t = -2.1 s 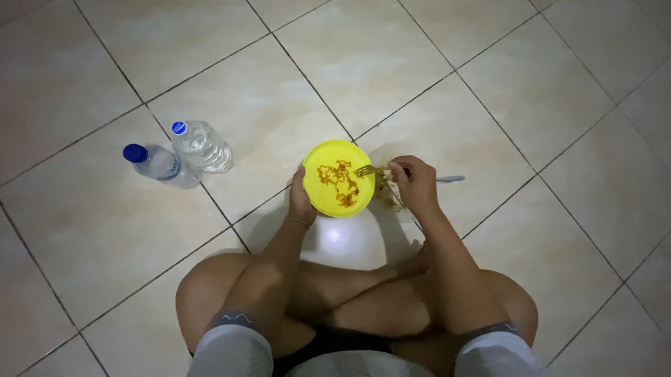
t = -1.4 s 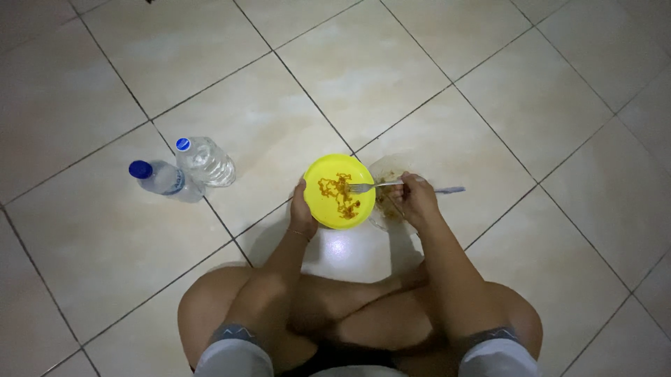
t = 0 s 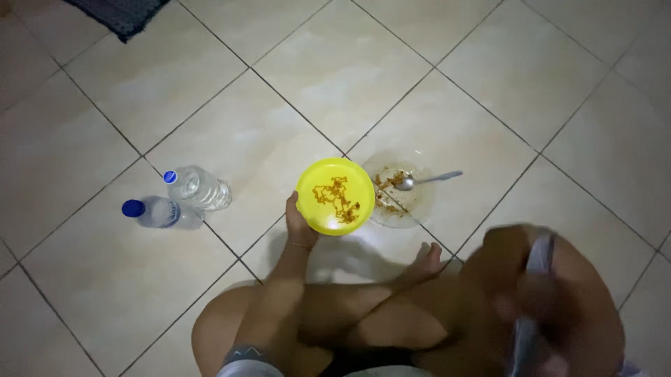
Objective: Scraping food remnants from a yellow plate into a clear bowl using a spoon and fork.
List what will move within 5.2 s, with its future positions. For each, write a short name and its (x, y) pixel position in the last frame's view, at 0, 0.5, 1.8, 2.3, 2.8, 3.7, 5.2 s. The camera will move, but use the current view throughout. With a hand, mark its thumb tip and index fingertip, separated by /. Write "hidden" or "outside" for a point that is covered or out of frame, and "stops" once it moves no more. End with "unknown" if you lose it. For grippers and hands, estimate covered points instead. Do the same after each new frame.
yellow plastic plate: (335, 197) (338, 197) (333, 198) (335, 200) (333, 203) (341, 209) (347, 214)
metal fork: (532, 304) (398, 176) (372, 182) (376, 178) (381, 174) (398, 171) (401, 168)
left hand: (295, 193)/(315, 182) (299, 193)/(317, 182) (294, 194)/(311, 185) (296, 196)/(311, 186) (295, 196)/(313, 185) (305, 198)/(324, 191) (311, 200)/(332, 195)
right hand: (511, 223)/(502, 255) (429, 164)/(424, 167) (396, 167)/(390, 172) (404, 162)/(398, 170) (414, 156)/(406, 166) (442, 153)/(433, 164) (440, 151)/(430, 161)

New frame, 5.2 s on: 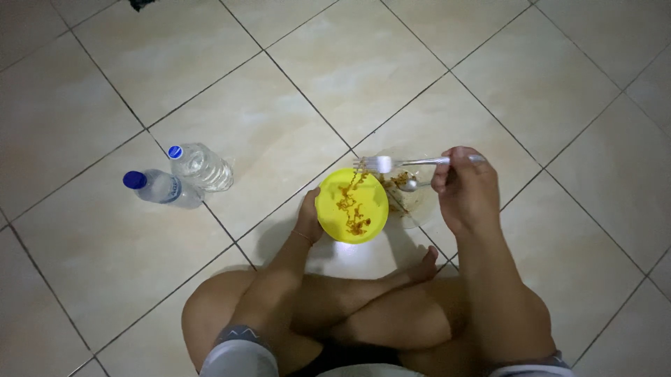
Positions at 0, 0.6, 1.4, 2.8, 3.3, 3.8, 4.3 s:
metal fork: (417, 162) (390, 174) (375, 184) (440, 167) (524, 299) (619, 338) (382, 183)
right hand: (459, 148)/(447, 157) (407, 159)/(402, 168) (391, 172)/(385, 178) (484, 149)/(471, 159) (601, 243)/(561, 257) outside (444, 167)/(424, 173)

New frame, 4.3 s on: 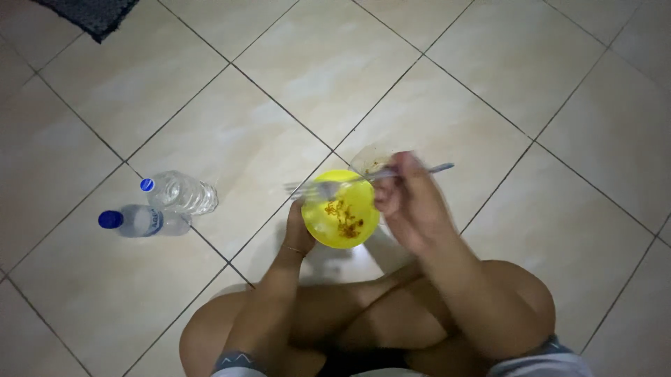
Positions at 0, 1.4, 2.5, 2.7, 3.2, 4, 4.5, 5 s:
metal fork: (354, 182) (366, 172) (358, 174) (361, 170) (370, 167) (561, 348) (497, 287) (366, 180)
left hand: (304, 196)/(327, 191) (295, 192)/(314, 184) (298, 196)/(315, 188) (297, 195)/(314, 186) (298, 198)/(317, 189) (298, 202)/(318, 193) (296, 200)/(316, 190) (296, 198)/(315, 188)
right hand: (412, 157)/(394, 166) (382, 153)/(377, 162) (384, 151)/(375, 162) (388, 147)/(379, 159) (405, 139)/(396, 152) (562, 270)/(537, 293) (562, 204)/(532, 243) (389, 162)/(382, 168)

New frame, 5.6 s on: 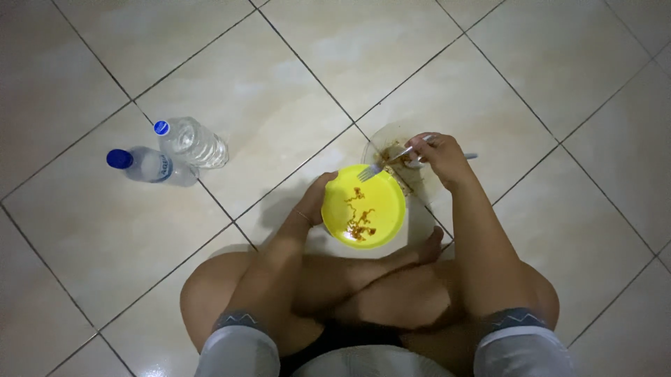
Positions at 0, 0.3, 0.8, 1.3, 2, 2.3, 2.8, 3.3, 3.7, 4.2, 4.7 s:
yellow plastic plate: (363, 206) (363, 217) (362, 214) (362, 205) (355, 187) (356, 184) (355, 183) (356, 181) (353, 170) (346, 157) (344, 158)
metal fork: (394, 158) (388, 172) (386, 175) (374, 177) (363, 175) (367, 172) (402, 164) (539, 318) (549, 293) (411, 139) (405, 150)
left hand: (338, 172)/(357, 179) (341, 178)/(355, 186) (341, 175)/(355, 186) (336, 171)/(351, 179) (323, 163)/(337, 163) (323, 162)/(341, 163) (319, 164)/(338, 162) (320, 165)/(339, 160) (312, 160)/(336, 153) (306, 154)/(326, 144) (303, 154)/(321, 143)
right hand: (413, 140)/(407, 146) (402, 150)/(400, 155) (399, 150)/(397, 157) (387, 155)/(385, 164) (378, 157)/(372, 165) (385, 153)/(378, 164) (435, 135)/(430, 143) (547, 253)/(547, 237) (594, 209)/(569, 250) (439, 124)/(430, 130) (424, 133)/(418, 139)

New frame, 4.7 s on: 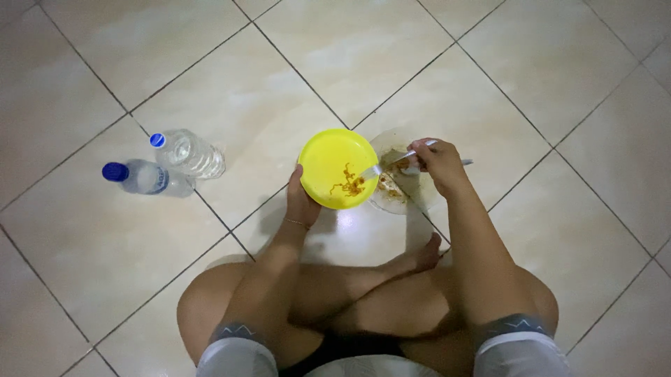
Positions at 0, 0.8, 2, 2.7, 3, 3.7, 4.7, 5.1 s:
yellow plastic plate: (339, 169) (338, 171) (340, 176) (350, 181) (340, 175) stops
metal fork: (397, 160) (375, 177) (399, 152) (514, 274) (519, 320) (393, 146) (381, 160) (386, 156)
left hand: (299, 165)/(316, 154) (301, 167)/(319, 159) (303, 171)/(323, 164) (311, 169)/(332, 166) (303, 166)/(323, 160) (297, 159)/(318, 150) (298, 162)/(316, 155) (300, 163)/(316, 156)
right hand: (415, 144)/(409, 149) (398, 154)/(390, 164) (433, 124)/(425, 138) (585, 208)/(556, 241) (574, 328)/(554, 335) (411, 128)/(406, 136) (403, 141)/(396, 151) (414, 134)/(406, 145)

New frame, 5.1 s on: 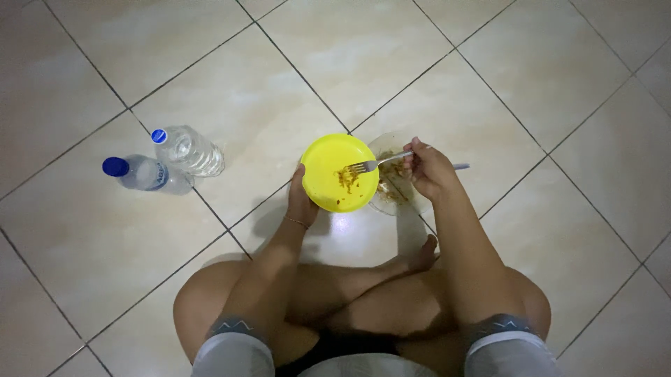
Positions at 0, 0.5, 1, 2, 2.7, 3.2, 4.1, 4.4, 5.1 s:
yellow plastic plate: (340, 173) (343, 176) (363, 219) (364, 218) (338, 179) (338, 177) (342, 181) (336, 174) (340, 181)
metal fork: (388, 159) (402, 152) (467, 223) (564, 301) (459, 155) (403, 164) (386, 170) (396, 166) (383, 177)
left hand: (301, 164)/(318, 157) (304, 165)/(322, 159) (335, 184)/(357, 189) (340, 187)/(358, 187) (299, 170)/(323, 164) stops
right hand: (417, 138)/(409, 149) (439, 122)/(431, 138) (506, 158)/(494, 181) (641, 213)/(598, 255) (494, 151)/(484, 153) (429, 156)/(421, 158) (411, 159)/(403, 164) (418, 154)/(411, 160) (405, 163)/(399, 169)

